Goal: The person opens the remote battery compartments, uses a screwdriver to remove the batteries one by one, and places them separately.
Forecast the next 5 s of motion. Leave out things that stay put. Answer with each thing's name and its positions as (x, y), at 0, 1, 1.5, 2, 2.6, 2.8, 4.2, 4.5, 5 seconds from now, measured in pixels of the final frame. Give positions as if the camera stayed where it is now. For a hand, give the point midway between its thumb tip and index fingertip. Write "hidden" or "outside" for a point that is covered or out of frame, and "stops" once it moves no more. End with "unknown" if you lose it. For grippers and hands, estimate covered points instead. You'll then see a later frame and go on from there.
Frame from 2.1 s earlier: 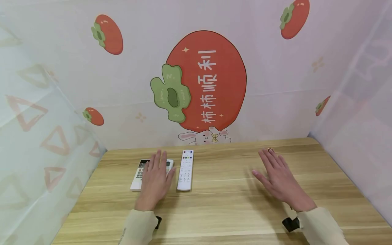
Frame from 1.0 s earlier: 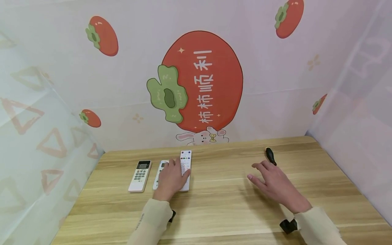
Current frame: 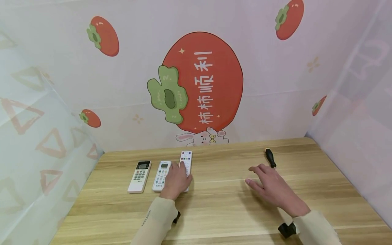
long white TV remote: (184, 171) (205, 175) (214, 185) (221, 194) (224, 199) (224, 200) (221, 201) (221, 199) (222, 194)
left hand: (183, 169) (199, 179) (208, 189) (214, 196) (216, 202) (217, 203) (194, 182) (190, 181) (188, 180)
right hand: (245, 177) (243, 179) (244, 179) (243, 180) (239, 185) (239, 188) (232, 201) (233, 202) (237, 198)

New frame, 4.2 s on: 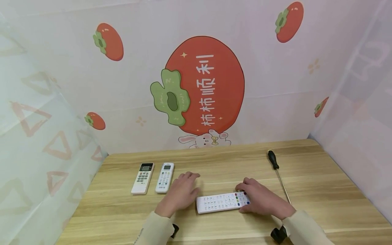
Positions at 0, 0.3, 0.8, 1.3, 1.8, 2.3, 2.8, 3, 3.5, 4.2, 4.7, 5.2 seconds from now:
long white TV remote: (224, 202) (224, 200) (224, 196) (224, 195) (224, 194) (223, 196) (224, 196) (224, 196) (224, 197) stops
left hand: (197, 183) (192, 182) (191, 181) (191, 180) (192, 180) (193, 181) (193, 182) (194, 182) (194, 183) (200, 187) (206, 191) (214, 201)
right hand: (234, 202) (235, 203) (239, 200) (238, 197) stops

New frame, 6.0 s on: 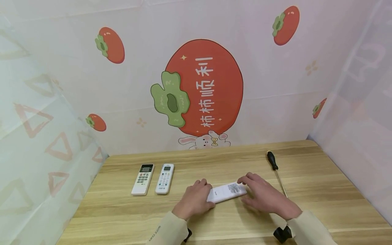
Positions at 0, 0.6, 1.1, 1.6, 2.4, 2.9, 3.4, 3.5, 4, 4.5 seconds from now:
long white TV remote: (223, 193) (214, 182) (214, 181) (214, 184) (214, 187) (213, 187) (212, 188) (211, 187) (211, 187) (224, 181)
white battery cover: (214, 195) (206, 187) (206, 187) (209, 193) (210, 194) (209, 196) (211, 198) (212, 198) (214, 203) (226, 195)
left hand: (210, 200) (203, 192) (204, 193) (207, 199) (206, 200) (189, 186) (184, 183) (184, 182) (186, 182) (189, 184)
right hand: (238, 192) (237, 194) (236, 195) (235, 195) (230, 193) (217, 187) (209, 186) (208, 188) (207, 190) (220, 182)

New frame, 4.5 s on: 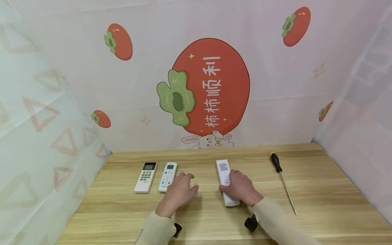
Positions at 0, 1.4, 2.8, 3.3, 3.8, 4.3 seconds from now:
long white TV remote: (227, 182) (245, 179) stops
white battery cover: (230, 196) (247, 192) (247, 187) stops
left hand: (193, 184) (198, 186) (237, 188) (241, 187) (241, 188) unknown
right hand: (224, 183) (243, 180) (249, 186) (249, 189) (247, 188) (247, 191)

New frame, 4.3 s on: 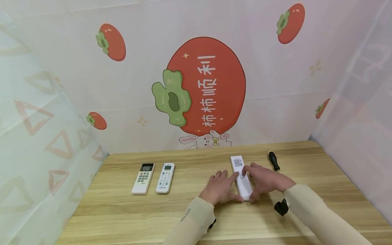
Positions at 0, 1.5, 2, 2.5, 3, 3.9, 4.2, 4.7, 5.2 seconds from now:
right hand: (244, 190) (243, 190) (243, 190) (243, 190) (243, 190) (243, 190) (243, 189) (245, 188) (245, 182)

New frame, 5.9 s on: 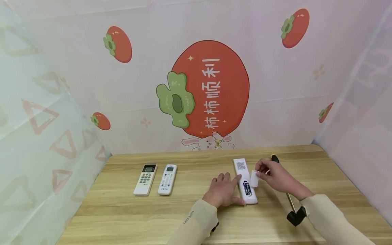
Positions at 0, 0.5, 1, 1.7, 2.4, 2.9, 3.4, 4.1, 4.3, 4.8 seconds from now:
white battery cover: (254, 179) (259, 167) (260, 165) (260, 165) (259, 169) stops
right hand: (254, 174) (259, 162) (259, 159) (260, 159) (260, 160) (261, 160) (265, 159) (280, 159) stops

